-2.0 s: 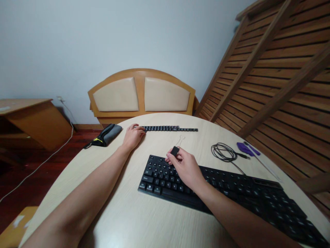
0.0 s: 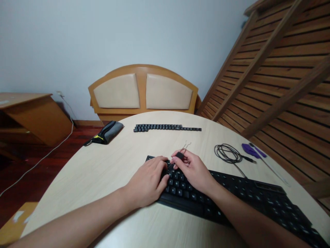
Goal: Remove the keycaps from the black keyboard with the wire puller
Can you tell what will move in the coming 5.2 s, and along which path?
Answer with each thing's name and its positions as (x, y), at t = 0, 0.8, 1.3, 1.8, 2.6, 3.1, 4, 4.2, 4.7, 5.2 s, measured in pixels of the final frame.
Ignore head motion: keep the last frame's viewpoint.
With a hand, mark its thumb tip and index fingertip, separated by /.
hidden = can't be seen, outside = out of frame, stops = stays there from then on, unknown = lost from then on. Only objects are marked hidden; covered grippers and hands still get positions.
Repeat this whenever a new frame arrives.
wire keycap puller with black handle: (180, 156) (179, 157) (176, 161) (178, 160) (178, 159) (177, 163) (178, 163) (182, 159) (185, 153) (185, 153)
left hand: (167, 176)/(168, 173) (168, 177)/(168, 173) (168, 178)/(170, 169) (170, 176)/(172, 170) (170, 177)/(171, 173) (171, 177)/(173, 173) (172, 176)/(174, 172) (171, 176)/(172, 173) (168, 169)/(169, 169) (167, 167)/(172, 168)
right hand: (172, 158)/(171, 158) (173, 159)/(170, 160) (171, 163)/(167, 161) (171, 162)/(169, 163) (171, 162)/(170, 163) (171, 165)/(168, 166) (171, 165)/(169, 167) (174, 160)/(174, 161) (177, 153)/(178, 155) (176, 153)/(177, 156)

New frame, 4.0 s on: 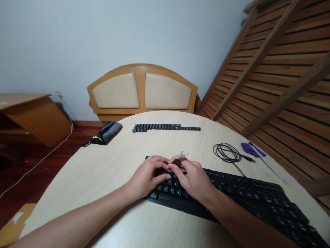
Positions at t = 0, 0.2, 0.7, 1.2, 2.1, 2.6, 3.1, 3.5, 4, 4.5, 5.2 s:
wire keycap puller with black handle: (177, 163) (181, 159) (184, 153) (184, 152) (183, 152) (180, 155) stops
black keycap: hidden hidden (170, 167) (170, 167) (170, 169) (167, 166) (165, 167) (162, 151) (151, 130) (147, 130) (147, 129)
left hand: (171, 176)/(173, 172) (170, 176)/(171, 173) (167, 169)/(168, 169) (166, 167)/(171, 168) (165, 170)/(171, 168) (165, 167)/(171, 162) (164, 169)/(171, 163) (160, 152)/(163, 149) (151, 132)/(153, 130) (148, 131)/(150, 128) (150, 131)/(151, 127)
right hand: (170, 165)/(168, 167) (173, 160)/(173, 161) (176, 153)/(177, 155) (175, 153)/(176, 156) (175, 154)/(176, 156) (172, 157)/(173, 157) (172, 158)/(172, 157) stops

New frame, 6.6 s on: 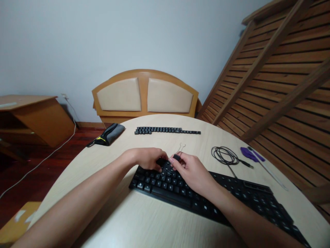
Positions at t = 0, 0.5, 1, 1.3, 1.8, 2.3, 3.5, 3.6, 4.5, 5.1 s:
wire keycap puller with black handle: (176, 158) (177, 157) (177, 159) (177, 160) (174, 163) (172, 166) (178, 162) (179, 160) (179, 163) (178, 169)
left hand: (160, 171)/(168, 163) (159, 169)/(168, 161) (166, 175)/(169, 168) (167, 175)/(168, 171) (168, 174)/(168, 170) (169, 175)/(170, 171) (168, 172)/(169, 167) (168, 171)/(169, 165) (167, 171)/(167, 167) (167, 172)/(166, 168)
right hand: (170, 159)/(170, 165) (171, 158)/(171, 163) (171, 159)/(169, 162) (172, 161)/(167, 161) (169, 165)/(165, 162) (167, 168)/(165, 168) (171, 162)/(171, 163) (171, 161)/(173, 161) (171, 163)/(172, 166) (171, 167)/(172, 170)

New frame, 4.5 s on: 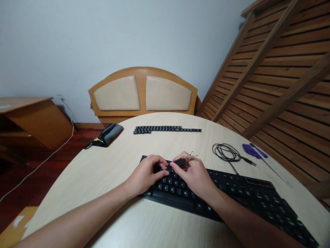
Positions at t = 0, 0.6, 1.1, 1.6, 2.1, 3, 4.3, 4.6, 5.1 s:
wire keycap puller with black handle: (180, 163) (179, 169) (184, 160) (183, 159) (182, 159) (181, 160) (181, 158) (174, 161) (160, 158)
black keycap: (169, 167) (168, 166) (168, 166) (164, 163) (155, 132) stops
left hand: (168, 172)/(167, 167) (168, 172)/(167, 168) (166, 169)/(170, 165) (164, 166)/(168, 163) (155, 134)/(157, 133) (151, 133)/(153, 130) (176, 139)/(179, 138) (177, 157)/(178, 158) (163, 154)/(161, 152)
right hand: (172, 163)/(173, 166) (172, 167)/(173, 171) (176, 158)/(178, 152) (175, 158)/(177, 151) (174, 159)/(176, 152) (174, 159)/(175, 153) (173, 159)/(171, 162) (171, 162)/(167, 166) (173, 180)/(172, 170)

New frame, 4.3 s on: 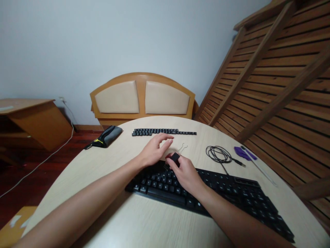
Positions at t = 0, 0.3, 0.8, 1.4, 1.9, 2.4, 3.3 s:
wire keycap puller with black handle: (175, 158) (168, 160) (155, 157) (157, 165) (155, 165) (155, 166) (150, 160)
black keyboard: (211, 194) (210, 195) (208, 194) (201, 195) (189, 185) stops
left hand: (171, 140)/(174, 139) (170, 156)/(172, 158) (158, 154)/(156, 153) (162, 164)/(163, 167) (161, 164)/(161, 171) (162, 166)/(157, 177) (158, 157)/(156, 172)
right hand: (168, 159)/(166, 162) (166, 162)/(162, 166) (167, 179)/(166, 169) (163, 190)/(163, 175) (168, 182)/(168, 178) (167, 181)/(167, 178) (169, 171)/(168, 170)

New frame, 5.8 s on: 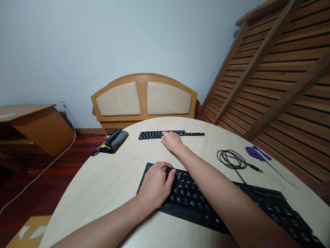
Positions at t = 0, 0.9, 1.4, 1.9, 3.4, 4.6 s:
left hand: (173, 169)/(174, 170) (170, 169)/(171, 176) (173, 173)/(173, 182) (173, 170)/(172, 184) (171, 164)/(174, 179) (172, 167)/(173, 179)
right hand: (163, 141)/(163, 137) (180, 200)/(174, 170) (182, 194)/(180, 183) (181, 188)/(181, 186) (184, 176)/(182, 175) (185, 177)/(183, 174)

